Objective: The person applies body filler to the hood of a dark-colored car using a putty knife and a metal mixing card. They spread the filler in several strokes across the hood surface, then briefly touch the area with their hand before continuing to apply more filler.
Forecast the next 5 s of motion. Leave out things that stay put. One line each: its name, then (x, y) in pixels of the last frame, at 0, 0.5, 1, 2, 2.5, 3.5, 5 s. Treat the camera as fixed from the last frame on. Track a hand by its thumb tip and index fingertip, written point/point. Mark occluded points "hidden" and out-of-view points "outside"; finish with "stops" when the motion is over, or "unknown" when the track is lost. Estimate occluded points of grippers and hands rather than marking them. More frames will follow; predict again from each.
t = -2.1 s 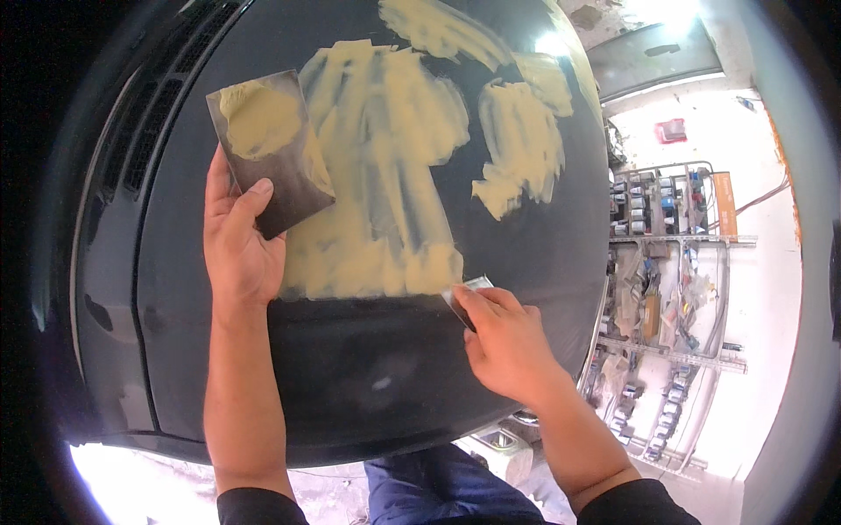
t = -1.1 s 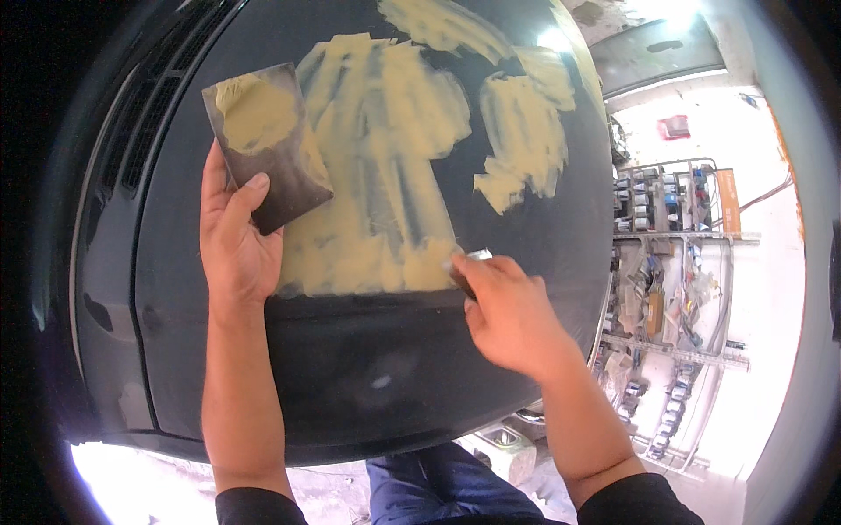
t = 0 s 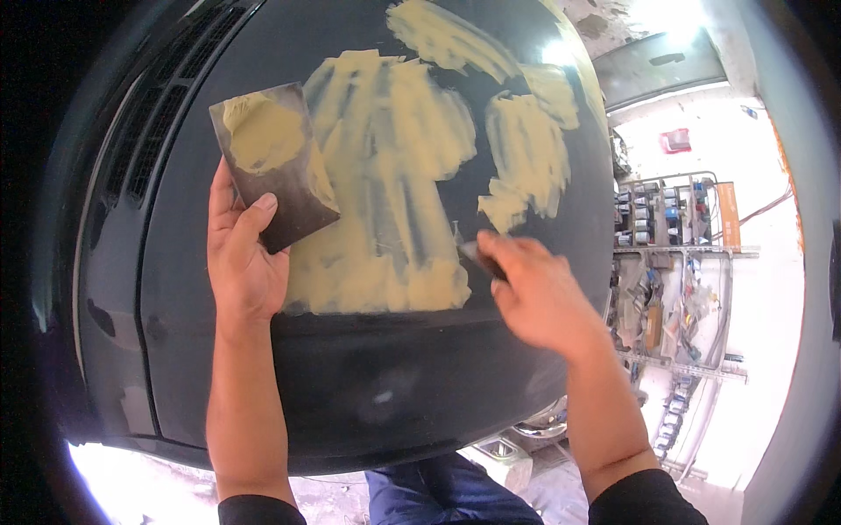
small flat metal putty knife: (488, 261) (486, 287) (491, 254) (467, 296) (480, 267) (488, 323) (550, 318)
right hand: (500, 284)/(485, 240) (491, 320)/(475, 280) (498, 278)/(493, 231) (470, 322)/(463, 277) (479, 301)/(476, 248) (485, 352)/(479, 308) (544, 343)/(552, 296)

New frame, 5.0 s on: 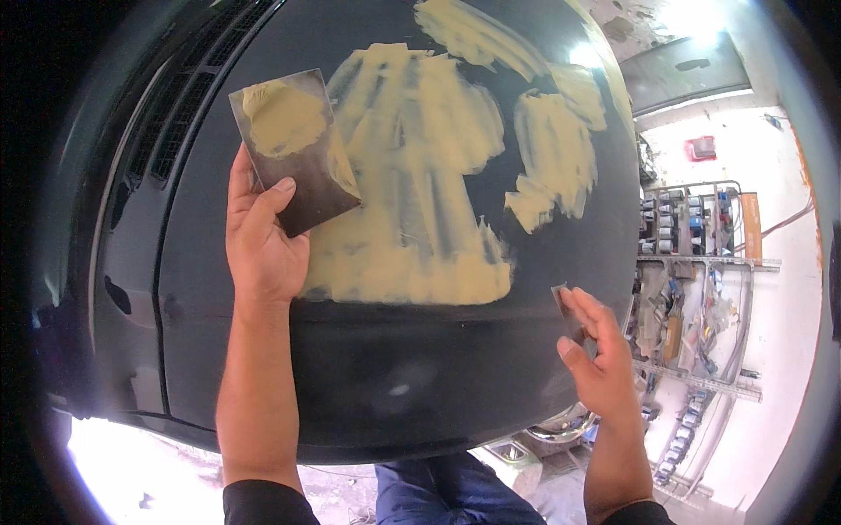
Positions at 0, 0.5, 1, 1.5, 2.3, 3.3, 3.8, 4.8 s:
large metal mixing card with filler: (294, 152) (283, 156) (342, 176) (293, 269) (483, 478) hidden hidden hidden
small flat metal putty knife: (572, 318) (563, 306) (601, 328) (641, 358) (585, 505) outside hidden hidden
left hand: (284, 184)/(267, 134) (273, 189)/(257, 141) (325, 196)/(318, 147) (286, 306)/(261, 259) (484, 505)/(449, 475) unknown
right hand: (564, 343)/(574, 295) (558, 333)/(568, 283) (592, 350)/(604, 309) (634, 372)/(640, 336) (571, 523)/(583, 505) outside/(744, 490) unknown

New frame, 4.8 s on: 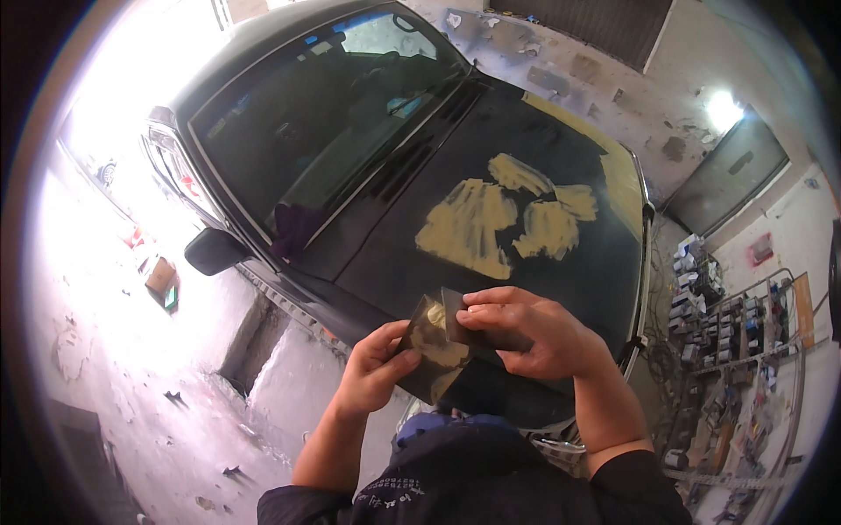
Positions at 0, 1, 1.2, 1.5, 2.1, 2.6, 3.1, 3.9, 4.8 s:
large metal mixing card with filler: (431, 349) (362, 309) (356, 317) (358, 294) (370, 274) (473, 292) (383, 264) (355, 266) (356, 266)
small flat metal putty knife: (476, 323) (503, 317) (495, 330) (494, 320) (518, 323) (548, 326) (569, 338) (460, 307) (463, 320)
left hand: (413, 355)/(421, 324) (361, 328)/(348, 306) (351, 324)/(344, 309) (354, 300)/(351, 291) (362, 277)/(357, 266) (461, 301)/(459, 288) (380, 272)/(376, 264) (349, 269)/(346, 260) (350, 270)/(346, 261)
right hand: (506, 350)/(470, 315) (503, 336)/(500, 304) (498, 342)/(495, 314) (495, 334)/(497, 310) (513, 336)/(525, 318) (540, 335)/(560, 321) (560, 348)/(583, 332) (452, 323)/(446, 300) (451, 333)/(449, 311)

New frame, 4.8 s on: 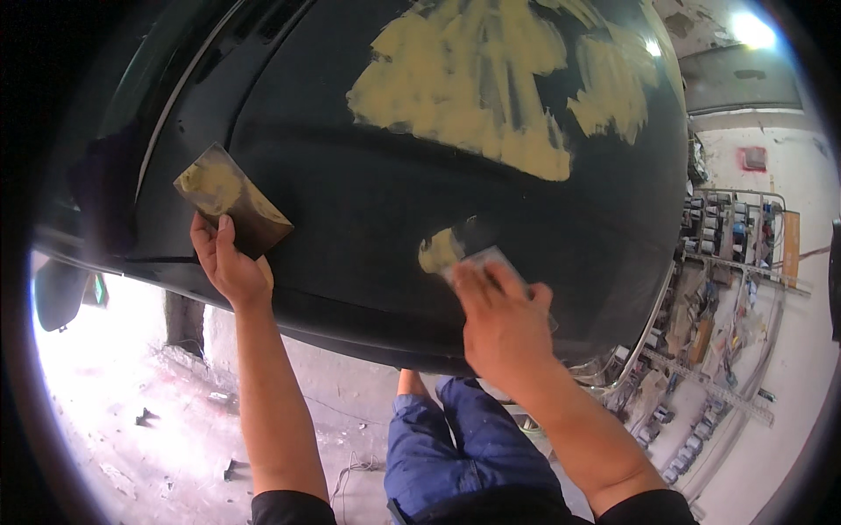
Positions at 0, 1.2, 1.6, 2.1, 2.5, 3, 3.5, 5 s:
small flat metal putty knife: (494, 285) (504, 272) (501, 283) (478, 283) (490, 258) (488, 289) (483, 291) (489, 263)
right hand: (472, 314)/(460, 265) (483, 302)/(484, 250) (484, 305)/(487, 257) (452, 314)/(457, 261) (458, 291)/(462, 239) (467, 314)/(468, 267) (463, 319)/(464, 271) (458, 283)/(466, 232)

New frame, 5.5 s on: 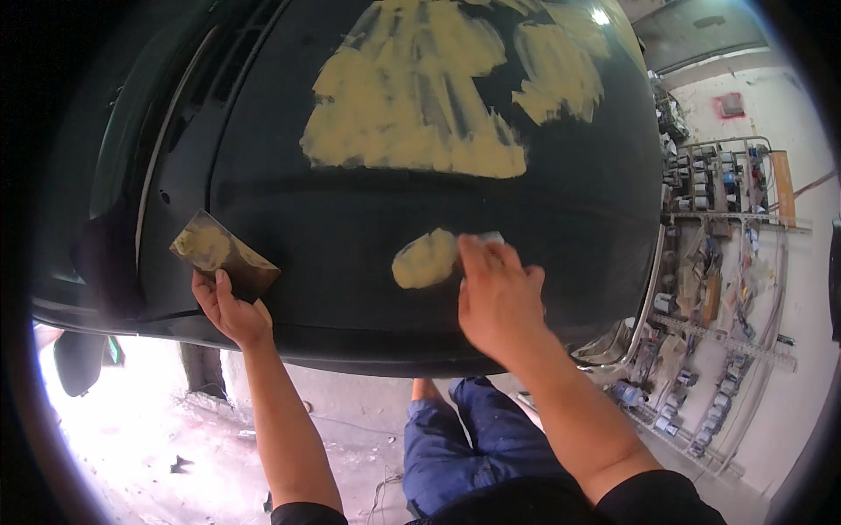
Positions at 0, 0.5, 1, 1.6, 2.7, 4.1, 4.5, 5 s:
large metal mixing card with filler: (223, 256) (222, 256) (428, 345) (526, 327) (605, 324) (642, 329) (669, 350) (669, 360)
small flat metal putty knife: (489, 265) (478, 325) (535, 344) (608, 351) (619, 368) (645, 370) (665, 387) (663, 395)
left hand: (216, 274)/(205, 256) (216, 272)/(205, 254) (417, 359)/(404, 329) (520, 352)/(504, 316) (442, 204)/(394, 169) (543, 279)/(550, 236) (558, 366)/(590, 326) (571, 387)/(586, 378)
right hand: (466, 292)/(465, 246) (477, 360)/(473, 312) (555, 357)/(537, 305) (610, 365)/(611, 320) (624, 367)/(643, 335) (648, 372)/(665, 353) (669, 388)/(683, 376) (668, 396)/(680, 386)

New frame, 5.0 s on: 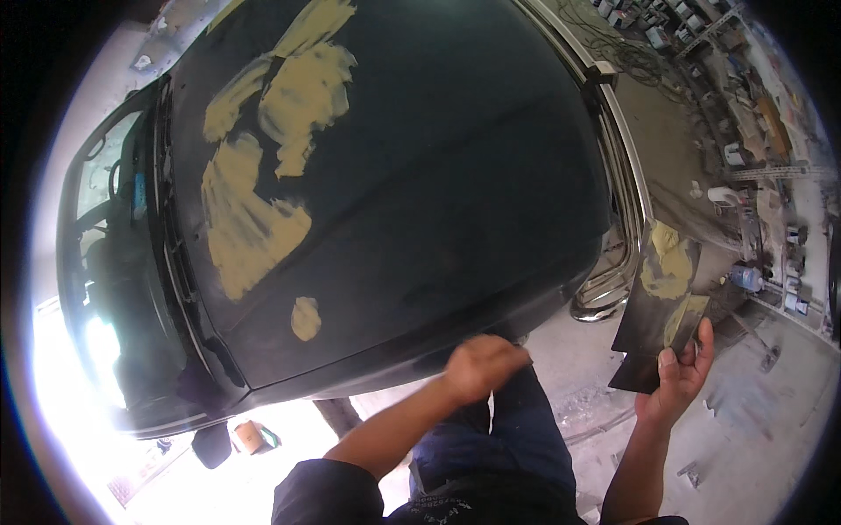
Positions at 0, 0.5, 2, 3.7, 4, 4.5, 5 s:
large metal mixing card with filler: (660, 289) (663, 290) (529, 294) (568, 432) (555, 436) (504, 454) (494, 474)
small flat metal putty knife: (662, 349) (656, 354) (546, 363) (567, 448) (561, 448) (528, 461) (526, 469)
left hand: (513, 368)/(524, 356) (569, 384)/(586, 337) (402, 308)/(359, 274) (368, 397)/(355, 390) (442, 426)/(442, 420) (496, 456)/(497, 452) (489, 478)/(488, 476)
right hand: (665, 353)/(701, 321) (660, 361)/(698, 326) (548, 374)/(594, 322) (570, 452)/(594, 436) (562, 453)/(584, 436) (536, 463)/(552, 449) (532, 470)/(545, 458)

